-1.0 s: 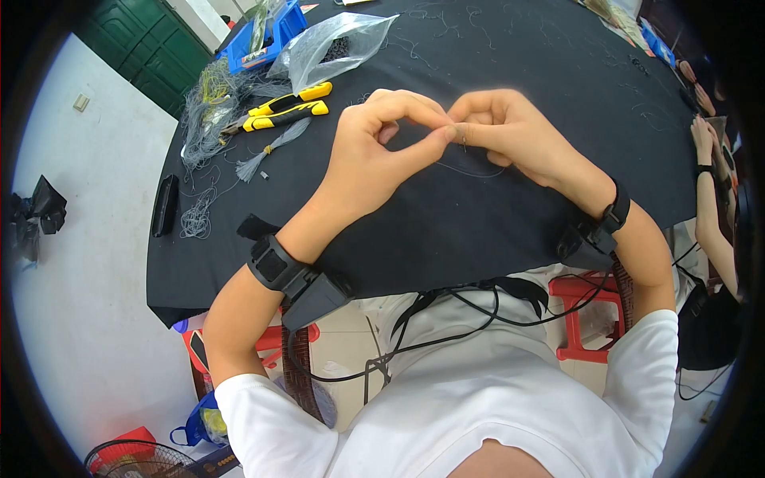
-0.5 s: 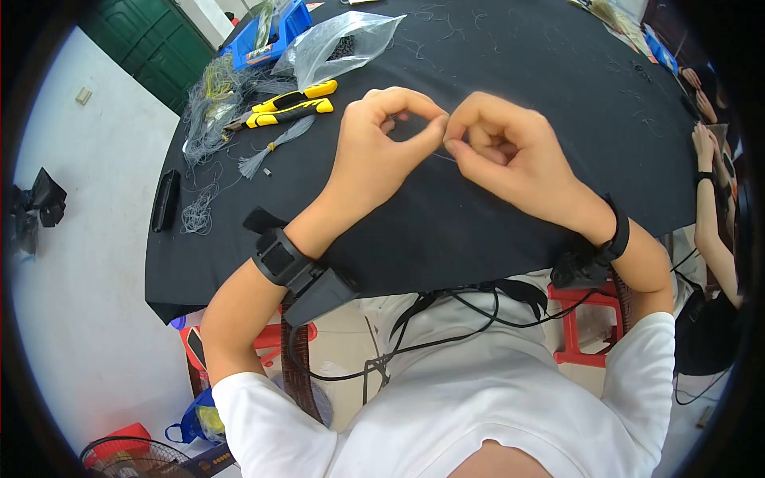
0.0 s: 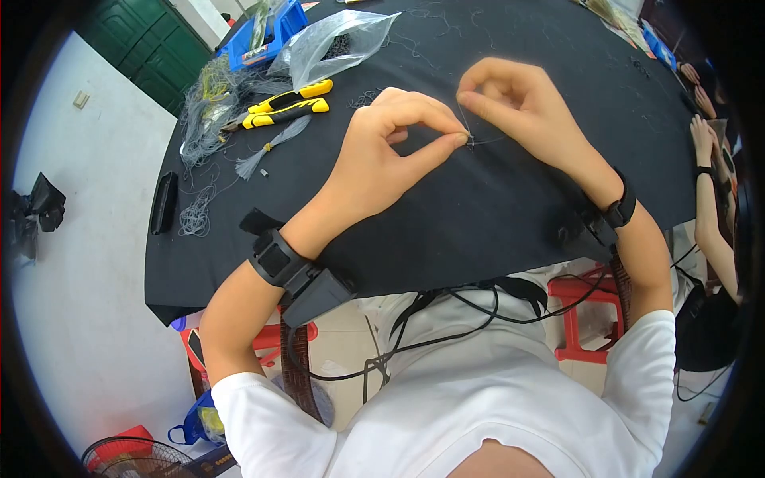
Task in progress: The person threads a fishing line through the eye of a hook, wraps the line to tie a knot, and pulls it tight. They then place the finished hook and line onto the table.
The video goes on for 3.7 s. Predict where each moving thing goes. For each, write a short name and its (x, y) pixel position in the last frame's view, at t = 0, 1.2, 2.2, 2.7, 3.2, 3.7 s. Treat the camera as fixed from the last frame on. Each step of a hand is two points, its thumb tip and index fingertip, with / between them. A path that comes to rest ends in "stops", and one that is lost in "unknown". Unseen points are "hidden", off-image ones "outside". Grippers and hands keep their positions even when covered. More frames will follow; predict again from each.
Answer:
small metal fishing hook: (470, 139) (468, 132) (459, 118) (467, 142) (426, 98) (471, 144)
thin gray fishing line: (488, 141) (475, 168) (468, 172) (484, 146) (452, 162) (475, 169)
left hand: (447, 142)/(452, 133) (442, 136)/(449, 124) (436, 127)/(440, 113) (446, 143)/(450, 134) (416, 108)/(416, 103) (448, 146)/(453, 135)
right hand: (467, 103)/(466, 99) (454, 129)/(458, 134) (447, 132)/(456, 138) (469, 103)/(473, 98) (442, 142)/(444, 147) (459, 106)/(457, 115)

